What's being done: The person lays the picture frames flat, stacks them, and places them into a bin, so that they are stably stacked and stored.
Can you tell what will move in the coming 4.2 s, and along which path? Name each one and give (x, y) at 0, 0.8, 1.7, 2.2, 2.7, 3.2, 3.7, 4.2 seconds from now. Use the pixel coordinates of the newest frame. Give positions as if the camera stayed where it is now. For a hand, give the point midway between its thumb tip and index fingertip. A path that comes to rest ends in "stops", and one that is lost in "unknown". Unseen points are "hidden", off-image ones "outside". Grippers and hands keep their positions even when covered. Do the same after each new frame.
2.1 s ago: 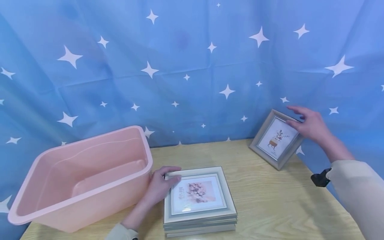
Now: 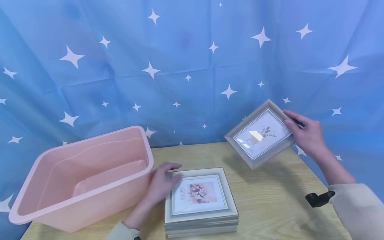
gray picture frame with deer print: (261, 135) (224, 153) (209, 172) (217, 163) (211, 164) (204, 178) (199, 189) (198, 189)
left hand: (187, 170) (199, 132) (205, 144) (201, 151) (193, 149) (186, 155) (183, 167) (184, 168)
right hand: (289, 116) (251, 124) (237, 139) (247, 135) (245, 143) (238, 169) (234, 187) (233, 187)

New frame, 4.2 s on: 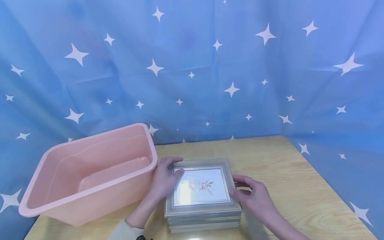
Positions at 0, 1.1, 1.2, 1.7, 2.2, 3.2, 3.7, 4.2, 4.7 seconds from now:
pink plastic bin: (94, 175) (94, 175) (94, 175) (94, 175) (96, 176) (115, 162) (128, 155) (139, 152) (154, 149)
left hand: (187, 165) (191, 162) (191, 161) (127, 152) (53, 170) (70, 157) (89, 149) (101, 145) (118, 140)
right hand: (235, 185) (238, 172) (238, 163) (196, 136) (155, 143) (161, 138) (173, 133) (182, 133) (197, 132)

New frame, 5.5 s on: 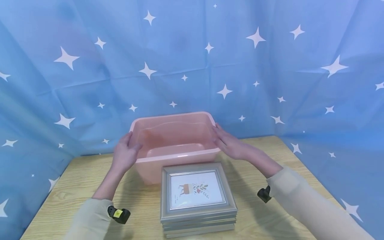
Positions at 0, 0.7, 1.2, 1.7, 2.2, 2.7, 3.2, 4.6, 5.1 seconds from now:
gray picture frame with deer print: (196, 189) (196, 189) (196, 189) (196, 189) (196, 189) (196, 189) (196, 190) (195, 194) (196, 197)
pink plastic bin: (175, 147) (186, 145) stops
left hand: (139, 137) (151, 135) (150, 137) (160, 180) (170, 181) (175, 181) (174, 183) (172, 188) (171, 190)
right hand: (218, 132) (231, 130) (235, 132) (233, 169) (227, 174) (222, 176) (223, 177) (228, 182) (230, 186)

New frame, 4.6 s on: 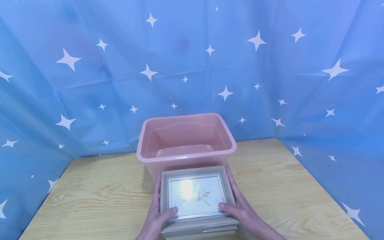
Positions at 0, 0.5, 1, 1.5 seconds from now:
stack of picture frames: (197, 208) (198, 209) (198, 208) (198, 200)
left hand: (172, 190) (172, 192) (170, 192) (166, 184)

